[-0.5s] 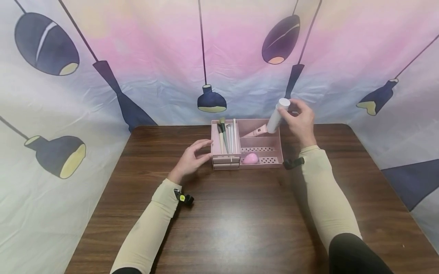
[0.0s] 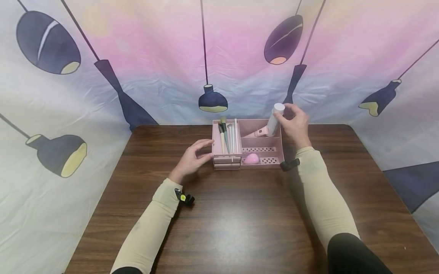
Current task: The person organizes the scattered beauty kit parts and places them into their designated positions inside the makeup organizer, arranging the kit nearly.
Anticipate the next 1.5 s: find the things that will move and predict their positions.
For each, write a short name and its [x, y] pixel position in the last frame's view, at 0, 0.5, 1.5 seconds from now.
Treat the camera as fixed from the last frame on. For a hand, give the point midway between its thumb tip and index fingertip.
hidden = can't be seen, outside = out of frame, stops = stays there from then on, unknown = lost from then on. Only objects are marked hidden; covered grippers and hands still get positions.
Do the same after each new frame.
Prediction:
right hand: [274, 109] [271, 116] [269, 123]

